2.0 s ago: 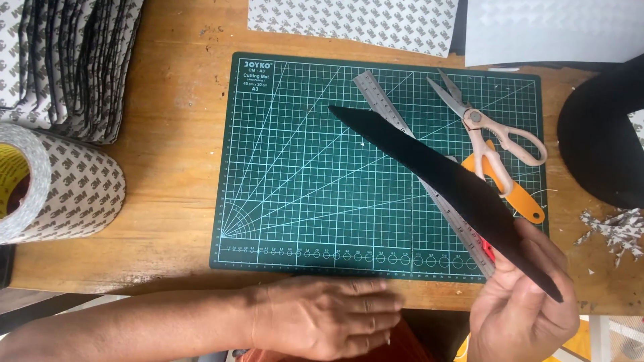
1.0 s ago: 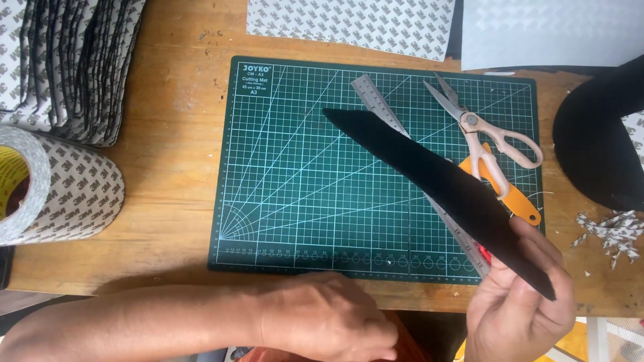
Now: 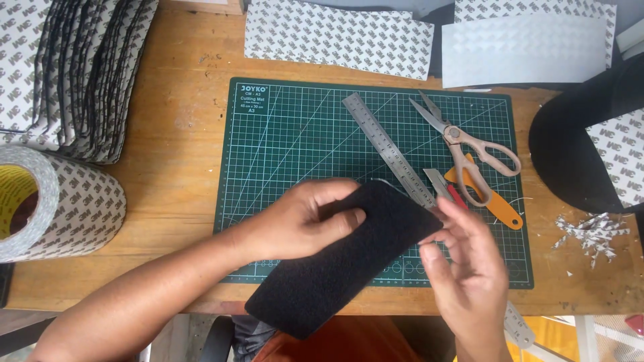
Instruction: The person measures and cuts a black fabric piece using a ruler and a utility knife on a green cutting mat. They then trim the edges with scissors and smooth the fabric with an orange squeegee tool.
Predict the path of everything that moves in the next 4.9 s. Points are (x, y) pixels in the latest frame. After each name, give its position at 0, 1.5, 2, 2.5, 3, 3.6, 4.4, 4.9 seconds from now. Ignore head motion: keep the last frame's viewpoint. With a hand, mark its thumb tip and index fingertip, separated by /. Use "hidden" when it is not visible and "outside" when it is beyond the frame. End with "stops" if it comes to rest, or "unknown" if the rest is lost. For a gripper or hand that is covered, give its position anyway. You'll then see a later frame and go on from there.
black fabric piece with white printed adhesive backing: (344, 256) (326, 267) (326, 266) (328, 262) (325, 262) (330, 258) (323, 268) (321, 269)
left hand: (362, 215)/(365, 216) (363, 212)/(362, 218) (362, 210)/(361, 216) (360, 205)/(361, 213) (358, 204)/(359, 210) (354, 200)/(361, 202) (357, 212)/(369, 206) (358, 216)/(373, 209)
right hand: (426, 249)/(442, 204) (390, 212)/(391, 194) (391, 210)/(397, 192) (393, 212)/(405, 192) (396, 217)/(406, 194) (407, 225)/(419, 202) (405, 234)/(413, 220) (391, 226)/(402, 202)

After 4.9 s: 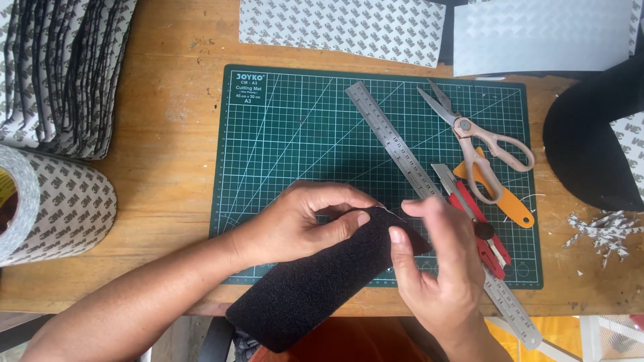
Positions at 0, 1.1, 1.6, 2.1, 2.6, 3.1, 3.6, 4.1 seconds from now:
black fabric piece with white printed adhesive backing: (324, 277) (328, 259) (348, 201) (334, 158) (320, 152) (323, 161) (326, 173) (329, 181)
red utility knife: (476, 220) (476, 220) (476, 220) (476, 220) (476, 220) (476, 220) (491, 218) (496, 217)
left hand: (364, 220)/(380, 211) (354, 199)/(366, 191) (311, 135)/(316, 118) (269, 91)/(275, 88) (271, 93)/(262, 87) (267, 86)/(264, 90) (275, 104)/(265, 93) (325, 153)/(325, 133)
right hand: (398, 230)/(412, 205) (412, 239)/(437, 209) (372, 265)/(401, 198) (399, 223)/(406, 183) (458, 227)/(469, 205) (476, 245)/(503, 214) (524, 209)/(523, 193) (518, 201)/(526, 183)

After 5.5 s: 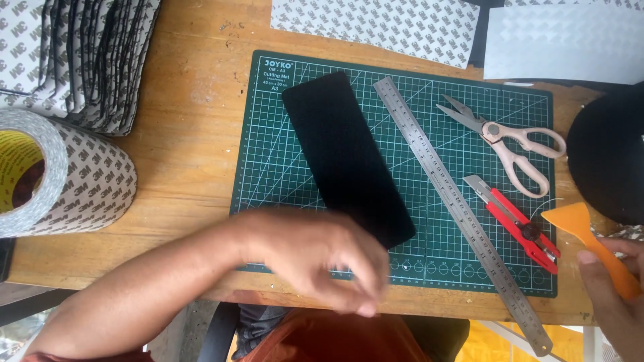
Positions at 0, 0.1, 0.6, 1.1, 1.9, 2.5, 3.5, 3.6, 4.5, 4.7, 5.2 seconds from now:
black fabric piece with white printed adhesive backing: (347, 161) (347, 161) (353, 172) (355, 167) (355, 167) (346, 155) (349, 156) (351, 155) (351, 136) (352, 134) (366, 153)
orange plastic squeegee: (591, 241) (574, 232) (372, 124) (408, 234) (389, 260) (360, 167) (386, 83) (414, 114) (423, 331) (437, 335) (437, 282)
left hand: (360, 308)/(360, 288) (350, 321)/(417, 295) (330, 126)/(339, 93) (333, 127)/(337, 95) (325, 128)/(339, 96) (377, 258)/(386, 243) (385, 251)/(410, 233) (390, 266)/(405, 222) (379, 240)/(383, 218) (376, 223)/(385, 215) (409, 248)/(441, 242)
right hand: (580, 255)/(597, 242) (565, 254)/(583, 227) (384, 150)/(372, 119) (423, 274)/(408, 229) (412, 300)/(394, 249) (388, 201)/(366, 162) (375, 107)/(396, 100) (410, 138)/(433, 155) (425, 311)/(431, 325) (420, 314)/(439, 340) (413, 259)/(436, 259)

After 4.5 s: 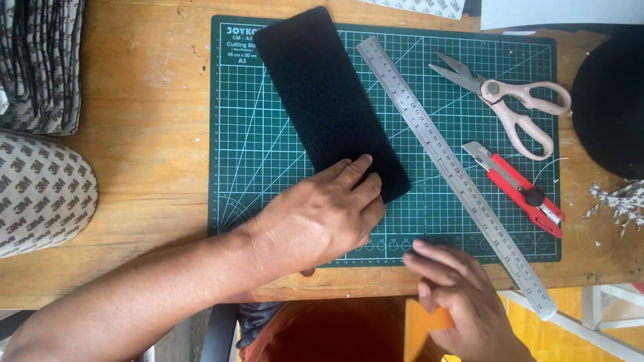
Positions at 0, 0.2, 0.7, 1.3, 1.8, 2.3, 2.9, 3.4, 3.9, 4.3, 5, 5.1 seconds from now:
black fabric piece with white printed adhesive backing: (332, 113) (332, 111) (348, 136) (394, 184) (345, 169) (353, 162) (351, 163) (353, 159) (352, 154) (349, 158) (341, 159) (341, 161)
orange plastic squeegee: (425, 324) (440, 329) (435, 274) (552, 261) (524, 240) (397, 189) (371, 136) (433, 217) (410, 168) (364, 123) (322, 74) (331, 114)
left hand: (372, 226)/(374, 202) (367, 209)/(376, 199) (405, 240)/(440, 232) (372, 165)/(373, 98) (345, 143)/(346, 112) (357, 182)/(349, 119) (360, 187)/(352, 113) (358, 185)/(352, 114) (362, 246)/(346, 230) (364, 239)/(342, 241) (361, 251)/(349, 236) (358, 229)/(343, 228)
right hand: (425, 294)/(432, 308) (420, 298)/(441, 323) (410, 246)/(434, 245) (453, 241)/(485, 267) (474, 245)/(490, 263) (410, 231)/(402, 184) (380, 169)/(378, 129) (447, 251)/(438, 210) (418, 205)/(413, 165) (375, 152)/(366, 116) (331, 106)/(322, 82) (345, 138)/(327, 110)

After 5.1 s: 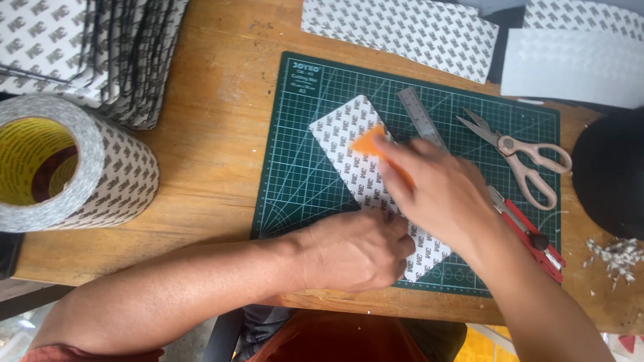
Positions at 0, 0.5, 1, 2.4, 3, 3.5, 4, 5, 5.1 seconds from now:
black fabric piece with white printed adhesive backing: (376, 186) (364, 181) (378, 187) (385, 187) (387, 185) (386, 188) (388, 187) stops
orange plastic squeegee: (375, 146) (341, 149) (370, 126) (427, 285) (423, 270) (444, 238) (466, 246) (368, 109) (368, 105)
left hand: (384, 249)/(373, 245) (378, 253)/(363, 265) (419, 253)/(388, 248) (377, 155)/(367, 130) (378, 156)/(367, 130) (386, 178)/(371, 129) (389, 181)/(376, 129) (389, 218)/(368, 182) (389, 218)/(369, 181)
right hand: (386, 167)/(371, 142) (352, 166)/(340, 141) (367, 149)/(359, 124) (444, 317)/(432, 278) (432, 304)/(426, 262) (449, 271)/(447, 232) (467, 276)/(462, 236) (376, 125)/(370, 106) (377, 122)/(371, 102)

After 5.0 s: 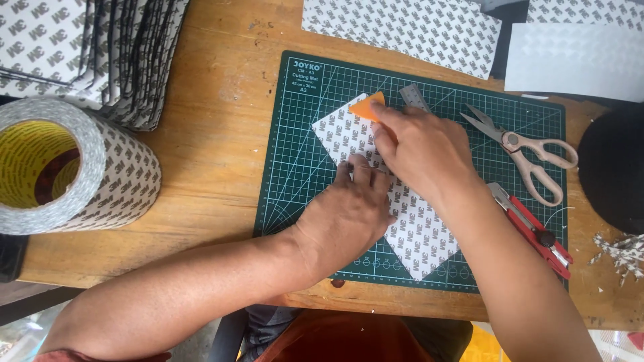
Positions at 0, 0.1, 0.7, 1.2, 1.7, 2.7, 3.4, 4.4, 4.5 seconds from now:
orange plastic squeegee: (370, 109) (370, 104) (374, 122) (365, 131) (339, 125) (389, 124) (396, 212) (488, 272) (470, 264)
left hand: (393, 219)/(371, 183) (393, 218)/(372, 181) (386, 214)/(366, 185) (383, 211)/(367, 181) (370, 202)/(376, 179) (376, 150)/(369, 157) (376, 168)/(364, 139) (382, 186)/(376, 159) (380, 193)/(369, 178)
right hand: (378, 125)/(372, 106) (379, 122)/(373, 102) (379, 138)/(367, 125) (371, 147)/(357, 129) (348, 143)/(335, 122) (390, 141)/(374, 122) (414, 240)/(390, 209) (478, 297)/(473, 254) (466, 288)/(459, 245)

